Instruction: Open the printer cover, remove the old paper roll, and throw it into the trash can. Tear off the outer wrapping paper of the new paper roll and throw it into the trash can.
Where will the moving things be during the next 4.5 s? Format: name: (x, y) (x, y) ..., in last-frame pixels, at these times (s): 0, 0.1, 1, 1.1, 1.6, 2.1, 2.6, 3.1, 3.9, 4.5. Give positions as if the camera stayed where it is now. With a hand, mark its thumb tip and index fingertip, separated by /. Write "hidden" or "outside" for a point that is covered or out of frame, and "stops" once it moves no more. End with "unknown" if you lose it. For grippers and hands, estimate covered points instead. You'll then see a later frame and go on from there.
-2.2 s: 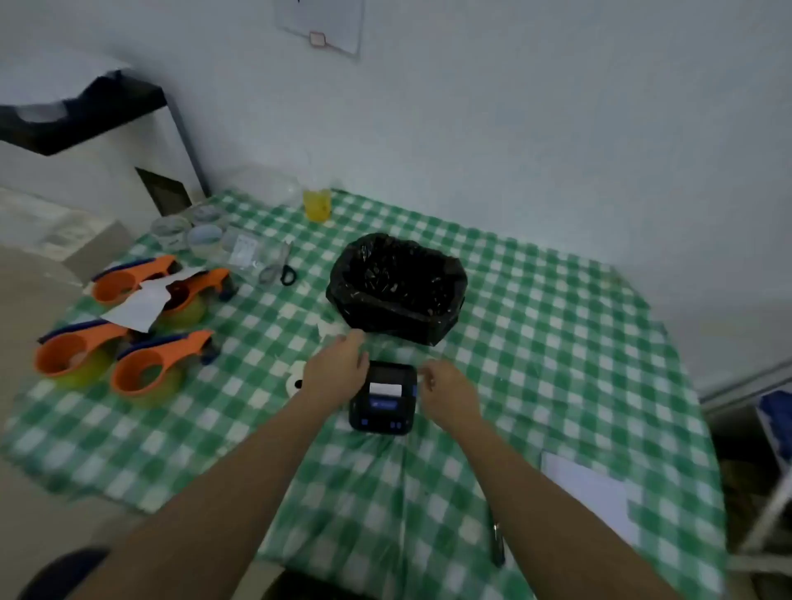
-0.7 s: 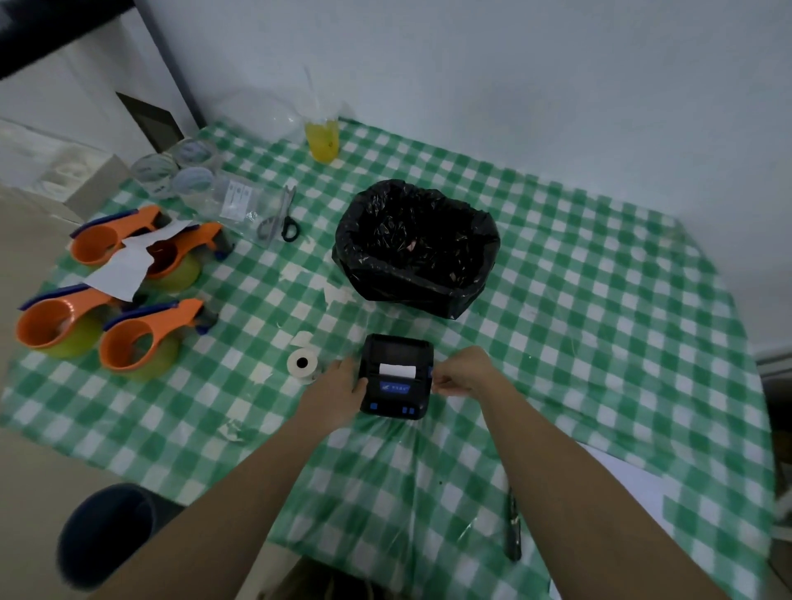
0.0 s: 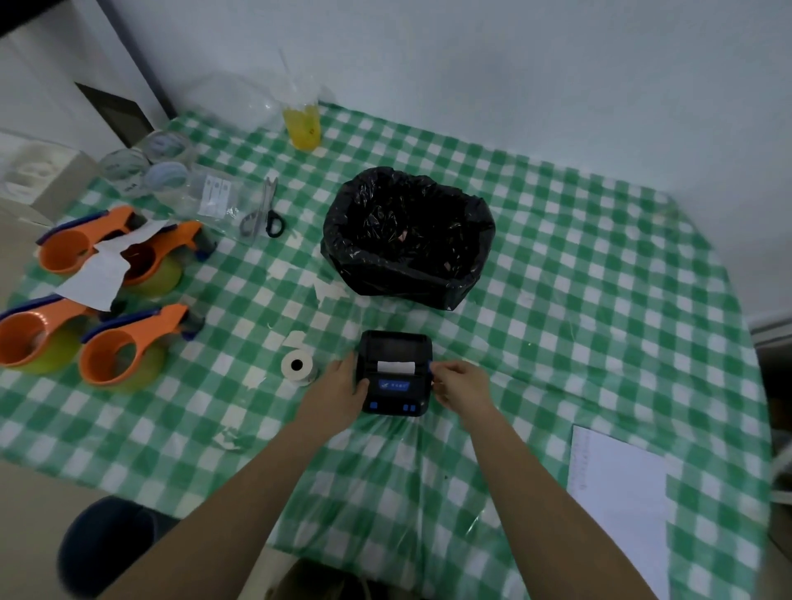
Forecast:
small used white paper roll: (396, 367) (396, 367) (396, 367) (396, 367) (393, 349) (433, 318) (379, 237) stops
full white paper roll: (297, 366) (297, 366) (297, 366) (297, 366) (297, 366) (294, 354) (291, 341) (319, 355) (388, 342) (406, 339)
red-and-white wrapping sticker: hidden hidden hidden hidden hidden hidden hidden hidden (393, 338) (409, 326)
left hand: (365, 378)/(359, 356) (366, 382)/(361, 361) (380, 389)/(368, 365) (378, 391)/(367, 370) (355, 367)/(352, 342) (334, 357)/(333, 334) (323, 372)/(311, 336) (325, 364)/(319, 333) (381, 334)/(388, 310) (395, 336)/(398, 316)
right hand: (432, 367)/(433, 373) (432, 368)/(435, 377) (436, 372)/(440, 371) (432, 365)/(436, 371) (404, 361)/(408, 359) (446, 335)/(444, 332) (402, 280)/(401, 261) (389, 348)/(376, 340) (401, 352)/(403, 327) (417, 327)/(414, 312)

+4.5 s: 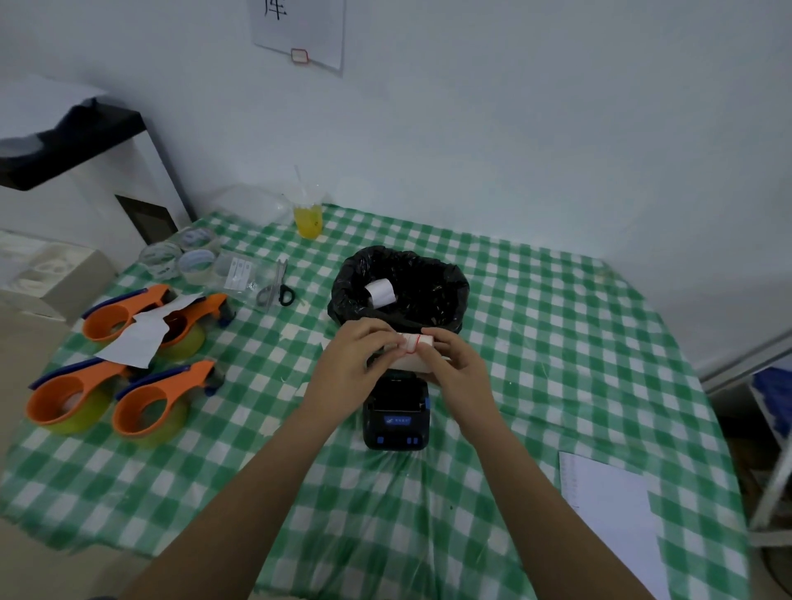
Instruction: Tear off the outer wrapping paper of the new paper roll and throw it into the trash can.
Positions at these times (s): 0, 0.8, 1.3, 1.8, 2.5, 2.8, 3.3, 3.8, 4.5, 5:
red-and-white wrapping sticker: (413, 343) (415, 347) (417, 342) (420, 338) (420, 334) (419, 332) (417, 323) (411, 321) (406, 326) (405, 323)
left hand: (404, 349)/(404, 338) (410, 344)/(397, 358) (416, 340)/(406, 350) (417, 337)/(414, 346) (417, 334)/(415, 338) (412, 334)/(414, 336) (409, 320)/(412, 324) (407, 308)/(411, 318) (406, 311)/(411, 326) (391, 313)/(403, 319)
right hand: (420, 342)/(416, 332) (421, 334)/(415, 349) (425, 328)/(419, 339) (428, 327)/(423, 333) (430, 328)/(425, 325) (432, 337)/(429, 323) (432, 345)/(430, 328) (429, 344)/(425, 323) (425, 348)/(416, 332) (423, 351)/(416, 334)

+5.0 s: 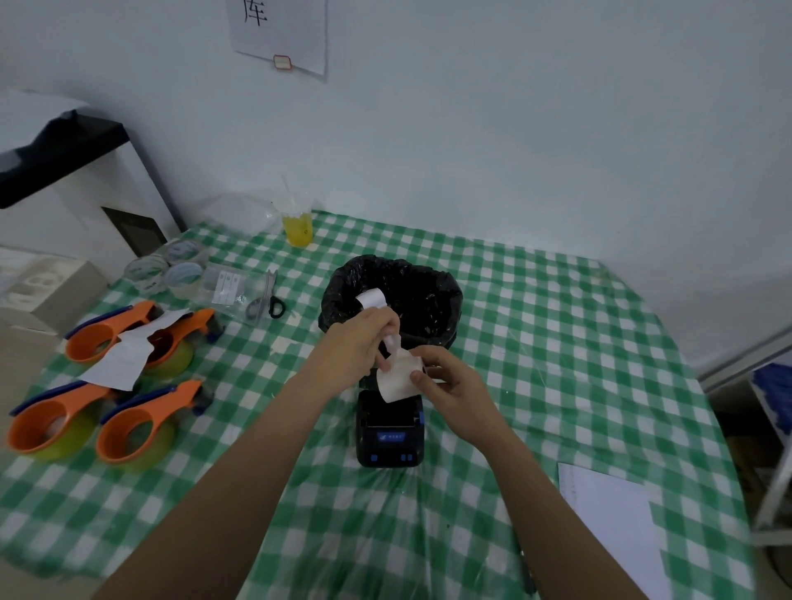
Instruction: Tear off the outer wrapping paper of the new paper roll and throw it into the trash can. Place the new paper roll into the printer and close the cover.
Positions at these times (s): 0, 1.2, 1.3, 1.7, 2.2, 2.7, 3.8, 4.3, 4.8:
full white paper roll: (400, 377) (411, 322) (409, 319) (408, 315) (418, 314) (407, 325) (383, 406) (389, 408) (389, 408)
red-and-white wrapping sticker: (392, 343) (376, 282) (374, 281) (370, 288) stops
left hand: (379, 332)/(391, 337) (367, 266)/(371, 274) (367, 263)/(369, 269) (363, 270)/(367, 276) (396, 282)/(398, 285) (417, 339)/(404, 307) (357, 376)/(363, 349) (365, 384)/(374, 366) (363, 385)/(374, 366)
right hand: (412, 372)/(404, 355) (418, 318)/(419, 298) (415, 315)/(417, 295) (413, 310)/(415, 291) (425, 314)/(431, 301) (420, 334)/(417, 326) (391, 433)/(389, 407) (406, 436)/(397, 417) (409, 447)/(402, 437)

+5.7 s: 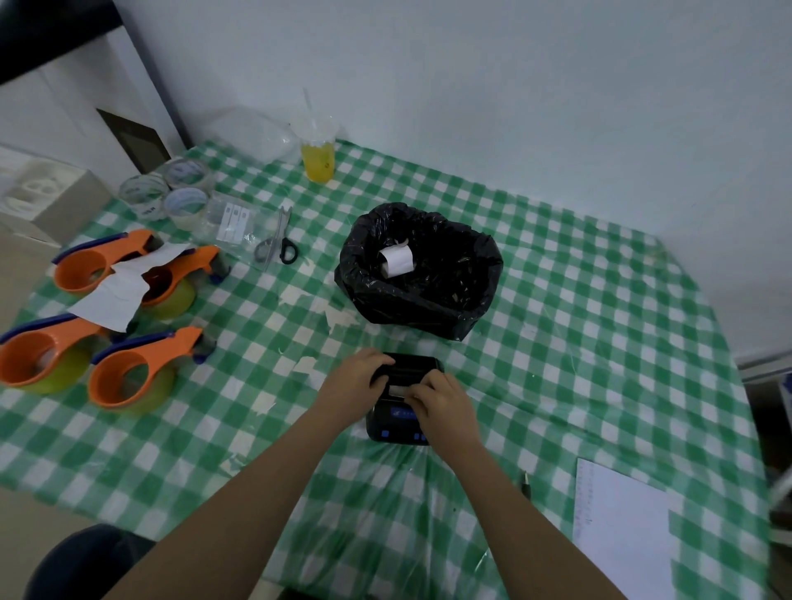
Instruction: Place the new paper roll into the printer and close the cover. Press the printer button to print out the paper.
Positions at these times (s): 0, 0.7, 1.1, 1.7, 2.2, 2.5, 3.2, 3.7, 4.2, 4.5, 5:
left hand: (383, 371)/(392, 356) (386, 382)/(382, 374) (385, 390)/(375, 362) (387, 429)/(382, 381) (384, 429)/(365, 377) stops
right hand: (410, 400)/(412, 404) (422, 389)/(442, 390) (431, 391)/(444, 383) (462, 436)/(453, 428) (453, 440)/(445, 431) (454, 444)/(445, 434) (451, 441)/(441, 431) (448, 442)/(440, 431) (447, 443)/(439, 432) (446, 443)/(440, 431) (431, 438)/(440, 431)

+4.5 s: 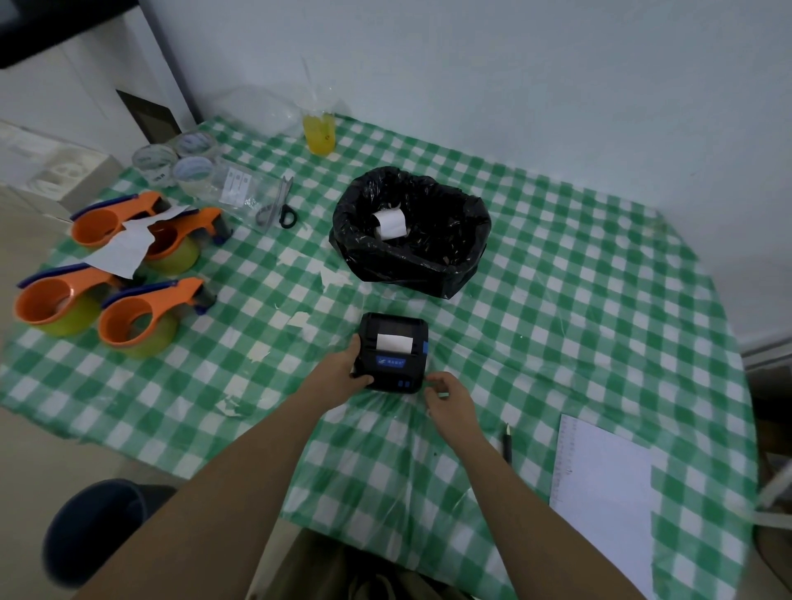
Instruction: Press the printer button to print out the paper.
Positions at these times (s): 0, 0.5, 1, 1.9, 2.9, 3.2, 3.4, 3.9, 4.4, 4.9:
left hand: (369, 378)/(353, 327) (369, 378)/(353, 328) (360, 378)/(354, 326) (354, 373)/(358, 336) (353, 367)/(353, 338) stops
right hand: (429, 390)/(424, 380) (414, 383)/(424, 380) (409, 387)/(423, 381) (409, 383)/(425, 371) (420, 375)/(429, 361) stops

